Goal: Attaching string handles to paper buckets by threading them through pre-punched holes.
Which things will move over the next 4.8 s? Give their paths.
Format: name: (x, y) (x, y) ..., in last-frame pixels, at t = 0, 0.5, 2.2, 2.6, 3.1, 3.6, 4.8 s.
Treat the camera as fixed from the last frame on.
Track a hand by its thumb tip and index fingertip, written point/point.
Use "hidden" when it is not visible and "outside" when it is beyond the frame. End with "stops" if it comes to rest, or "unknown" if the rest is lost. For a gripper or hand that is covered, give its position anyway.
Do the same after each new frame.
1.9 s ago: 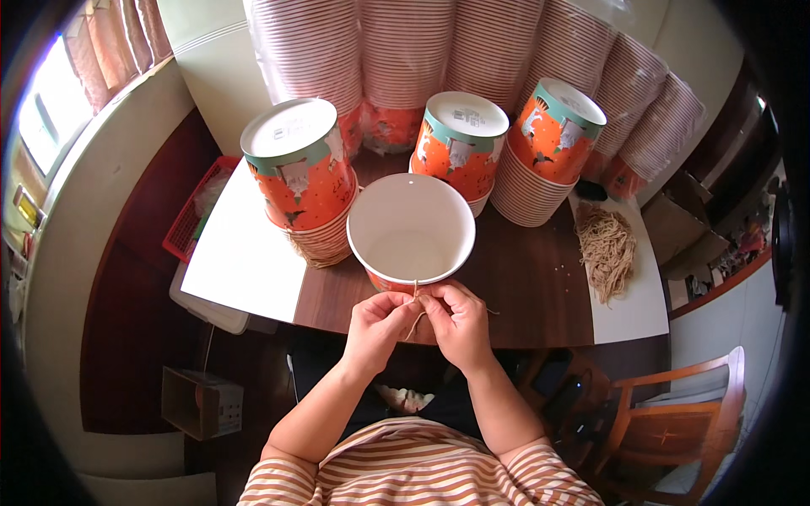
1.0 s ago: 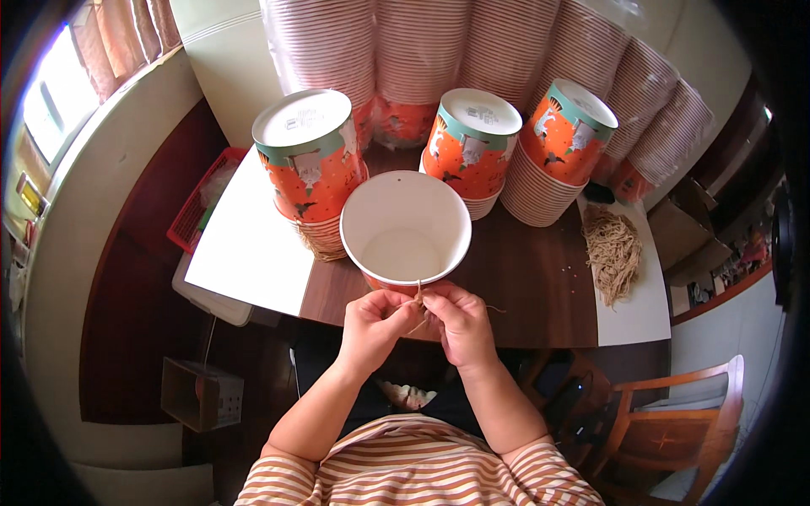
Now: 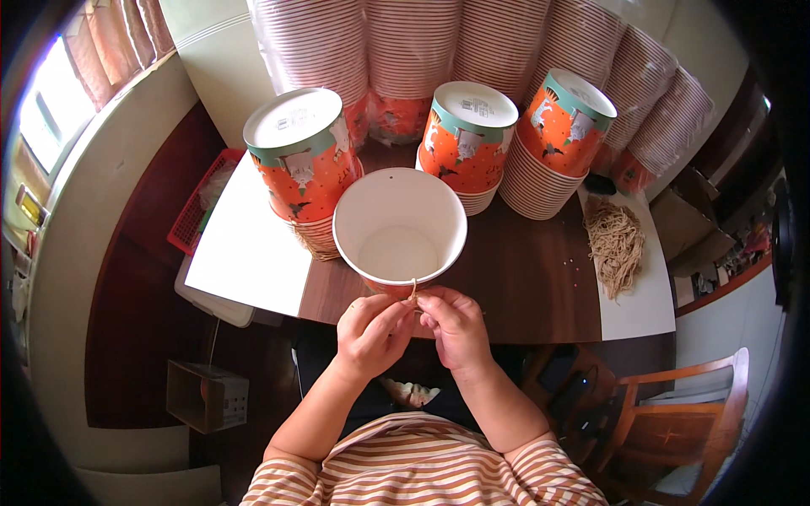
left hand: (405, 311)/(404, 301) (402, 306)/(402, 299) (400, 293)/(402, 289) (398, 294)/(400, 289) (410, 297)/(408, 287) (406, 294)/(408, 283) (395, 292)/(400, 295)

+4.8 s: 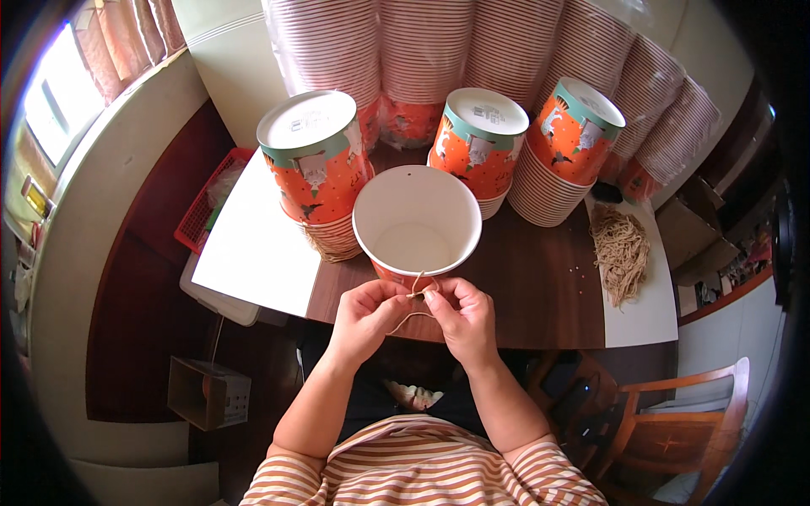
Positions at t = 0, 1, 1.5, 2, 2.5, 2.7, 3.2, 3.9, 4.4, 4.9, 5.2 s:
open orange paper bucket with white interior: (416, 226) (415, 226) (416, 227) (417, 226) (416, 221) (416, 220) (419, 221) (420, 217) (419, 212) (444, 220) (452, 222)
tan twine string: (415, 297) (408, 299) (420, 297) (427, 305) (423, 302) (423, 303) (424, 302) (428, 302) (433, 307) (458, 306) (442, 295)
left hand: (404, 295)/(408, 298) (398, 313)/(400, 310) (409, 322)/(410, 314) (419, 318)/(422, 311) (415, 316)/(418, 310) (415, 314)/(418, 310) (418, 319)/(420, 313) (422, 321)/(424, 314) (425, 325)/(425, 316) (403, 336)/(407, 332) (412, 342)/(417, 338)
right hand: (427, 291)/(425, 289) (428, 301)/(435, 292) (418, 304)/(415, 309) (432, 272)/(428, 278) (432, 269)/(427, 274) (429, 270)/(427, 272) (429, 271)/(428, 275) (432, 260)/(431, 263) (432, 281)/(429, 276) (502, 256)/(498, 254) (463, 326)/(479, 288)

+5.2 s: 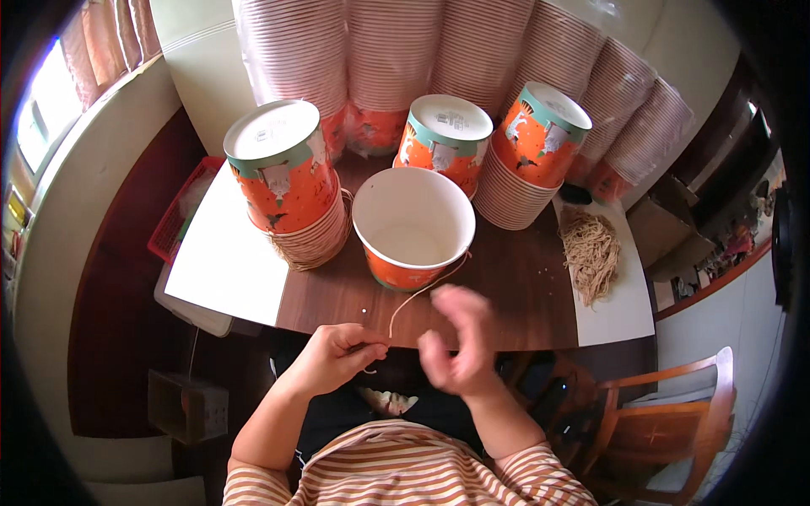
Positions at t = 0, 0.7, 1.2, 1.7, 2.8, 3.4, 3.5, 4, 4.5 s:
open orange paper bucket with white interior: (413, 228) (411, 229) (410, 228) (410, 228) (410, 228) (435, 245) (437, 244) (439, 254) (438, 255)
tan twine string: (408, 301) (425, 345) (417, 312) (413, 315) (436, 290) (487, 277) (493, 286) (450, 304) (421, 285)
left hand: (380, 349)/(385, 345) (357, 351)/(366, 334) (380, 333)/(386, 332) (389, 344)/(397, 349) (369, 338)/(375, 324) (371, 270)/(393, 241) (384, 273)/(404, 252) (394, 303)/(403, 278) (404, 308)/(396, 295)
right hand: (429, 331)/(442, 293) (416, 350)/(421, 338) (387, 350)/(383, 334) (404, 340)/(402, 337) (395, 326)/(396, 317) (487, 279)/(488, 279) (496, 272)/(498, 273) (450, 305)/(451, 303) (425, 280)/(427, 282)

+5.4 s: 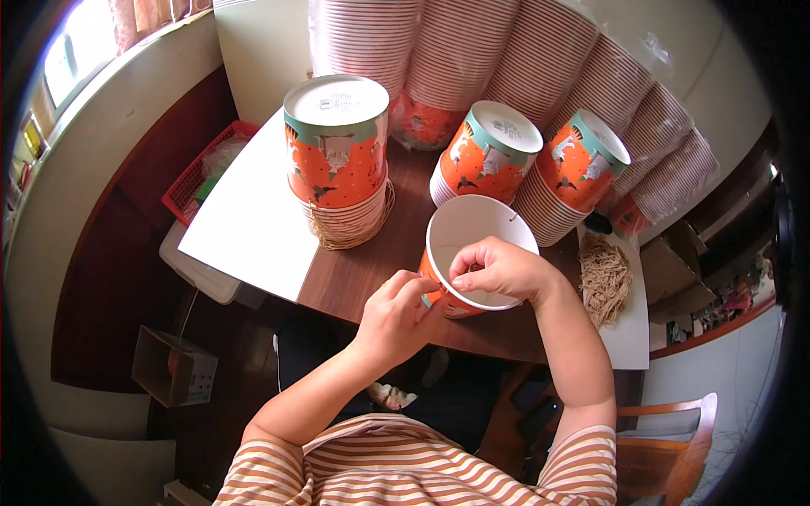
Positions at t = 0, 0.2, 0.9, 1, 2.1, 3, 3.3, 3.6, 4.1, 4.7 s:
open orange paper bucket with white interior: (478, 256) (477, 255) (480, 257) (479, 258) (481, 260) (482, 263) (482, 263) (481, 264) (483, 265) (498, 270)
tan twine string: (447, 286) (446, 289) (451, 312) (451, 313) (457, 320) (468, 320) (467, 321) (466, 319) (470, 323) (487, 331)
left hand: (443, 300)/(436, 287) (443, 299)/(437, 289) (431, 327)/(441, 333) (434, 329)/(443, 335) (445, 343)/(441, 309) (460, 335)/(464, 326) (461, 337)/(465, 327) (462, 335)/(469, 323) (466, 338)/(469, 328) (472, 336)/(480, 327)
right hand: (455, 286)/(454, 287) (453, 288)/(452, 289) (458, 328)/(463, 323) (455, 330)/(460, 323) (459, 337)/(463, 334) (472, 335)/(470, 340) (470, 338)/(465, 341) (474, 336)/(466, 338) (470, 346)/(471, 344) (498, 342)/(505, 337)

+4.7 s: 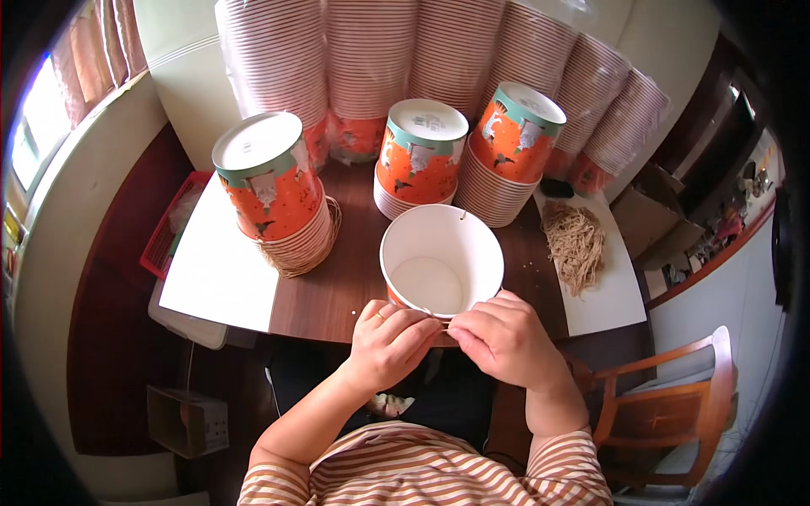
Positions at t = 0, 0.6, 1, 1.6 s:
tan twine string: (443, 324) (427, 316) (417, 307) (404, 314)
left hand: (433, 332)/(436, 322) (427, 325)/(429, 313) (406, 305)/(415, 299) (402, 324)/(408, 321)
right hand: (455, 333)/(460, 327) (440, 318)/(438, 310) (443, 311)/(433, 302) (436, 298)/(437, 283)

